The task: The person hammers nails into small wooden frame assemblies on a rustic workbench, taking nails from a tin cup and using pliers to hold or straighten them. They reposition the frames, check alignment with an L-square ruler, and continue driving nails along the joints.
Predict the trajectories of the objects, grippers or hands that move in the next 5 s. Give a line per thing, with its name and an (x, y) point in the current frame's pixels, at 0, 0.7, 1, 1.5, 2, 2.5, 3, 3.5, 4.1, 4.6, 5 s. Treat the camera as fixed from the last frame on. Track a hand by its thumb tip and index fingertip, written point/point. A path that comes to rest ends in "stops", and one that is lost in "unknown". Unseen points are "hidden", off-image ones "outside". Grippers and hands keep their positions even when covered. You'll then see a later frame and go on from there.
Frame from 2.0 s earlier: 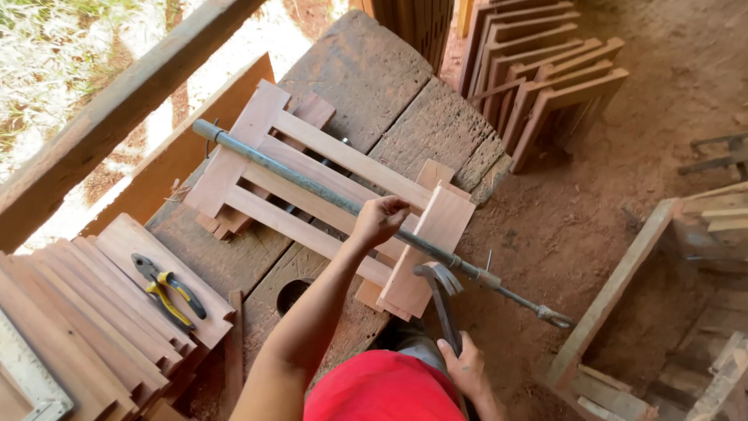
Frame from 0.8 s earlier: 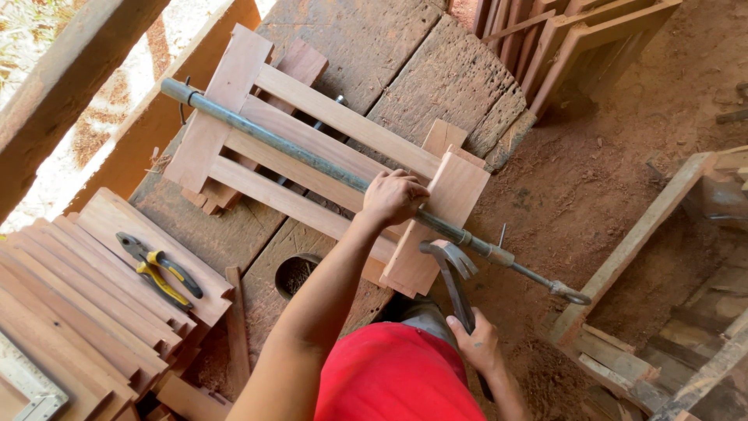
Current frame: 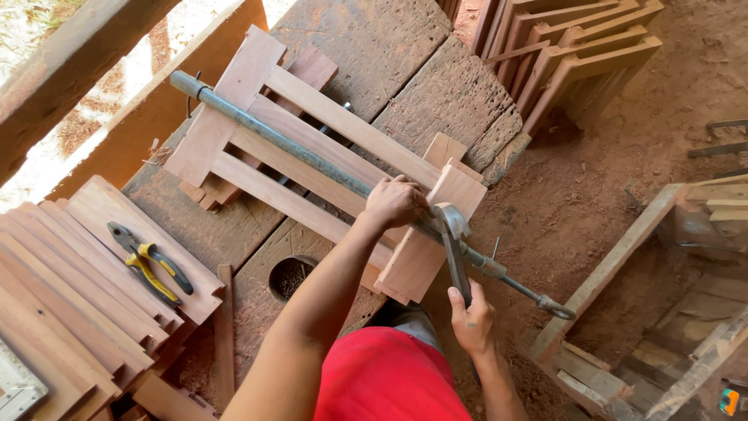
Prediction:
claw hammer: (455, 257) (501, 271) (451, 243) (449, 244) (457, 242) (473, 245) (449, 239) (452, 245) (449, 296) (449, 288) (450, 287)
left hand: (421, 210)/(425, 212) (370, 159)/(368, 141) (369, 161)/(368, 144) (368, 159)/(368, 145) (367, 159)/(369, 146) (367, 157)/(367, 143) (365, 158)/(367, 144) (363, 158)/(367, 144) (278, 239)/(276, 233) (300, 294)/(298, 279) (297, 289)/(293, 285)
right hand: (455, 291)/(463, 280) (481, 309)/(483, 303) (446, 277)/(448, 277) (447, 281)/(457, 271) (448, 275)/(458, 270) (457, 281)/(471, 266) (452, 272)/(463, 268) (451, 269)/(464, 264) (447, 327)/(457, 316) (446, 321)/(455, 313) (446, 320)/(455, 312)

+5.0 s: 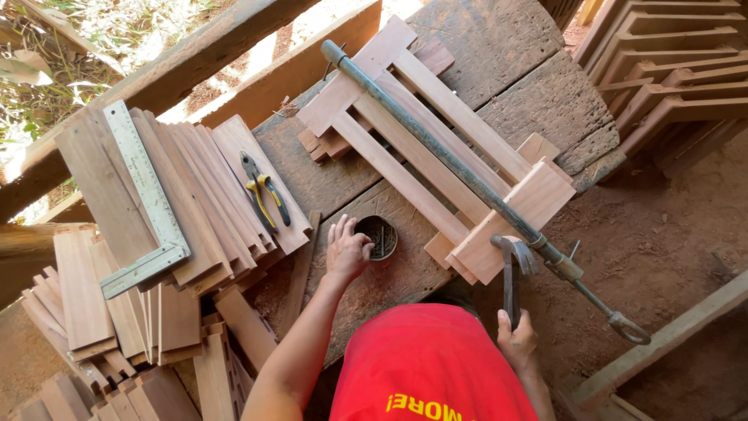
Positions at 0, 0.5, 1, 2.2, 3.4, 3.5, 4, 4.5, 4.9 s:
claw hammer: (511, 284) (512, 285) (499, 293) (503, 289) (557, 225) (548, 226) (628, 225) (556, 216) (541, 217)
left hand: (371, 248)/(368, 244) (369, 212)/(373, 207) (469, 187)/(471, 180) (526, 182)/(526, 180) (518, 187)/(521, 185) (518, 187)/(521, 185) (485, 153)/(494, 142) (464, 151)/(464, 128) (461, 149)/(464, 127)
right hand: (501, 313)/(510, 310) (502, 312)/(511, 309) (492, 318)/(501, 315) (499, 312)/(494, 318) (542, 256)/(553, 250) (536, 253)/(549, 248) (584, 254)/(582, 254) (538, 246)/(544, 244) (528, 245)/(539, 241)

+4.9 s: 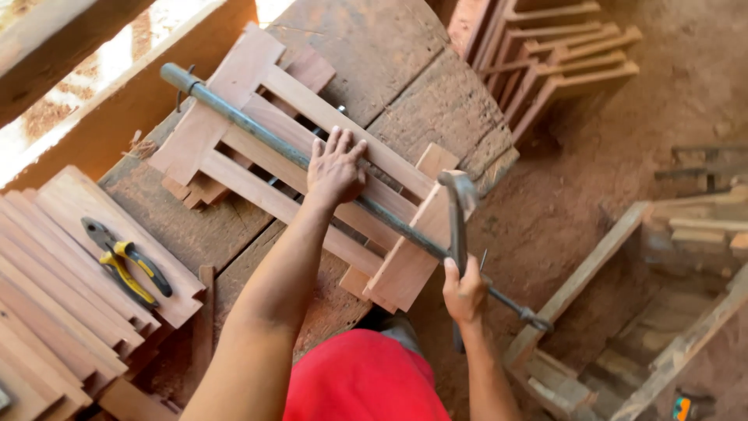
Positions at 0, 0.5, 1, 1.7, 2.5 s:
claw hammer: (458, 228) (483, 229) (477, 236) (466, 222) (406, 276)
left hand: (362, 166)/(362, 140) (362, 166)/(362, 139) (361, 164)/(362, 138) (357, 163)/(362, 137) (236, 305)/(234, 295)
right hand: (450, 261)/(461, 253) (463, 261)/(465, 268) (461, 266)/(475, 257) (456, 252)/(470, 247) (415, 310)/(429, 289)

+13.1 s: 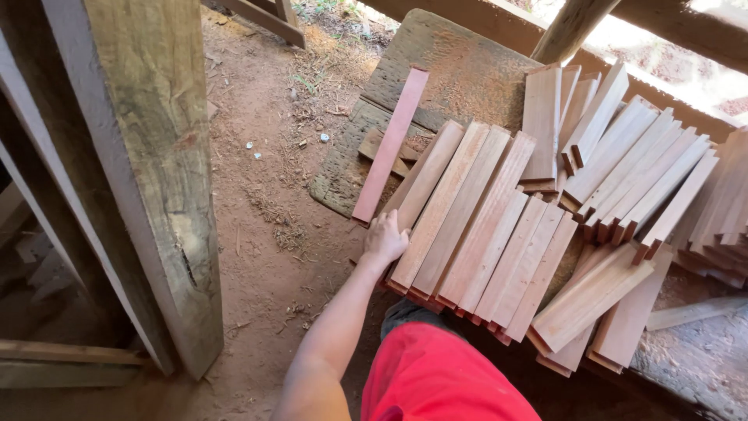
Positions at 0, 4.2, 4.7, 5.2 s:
reddish wooden slat: (390, 144) (426, 203) (425, 197) (422, 195)
left hand: (409, 229)/(395, 212) (410, 245)/(400, 206) (407, 178)/(401, 173) (427, 189)/(426, 195)

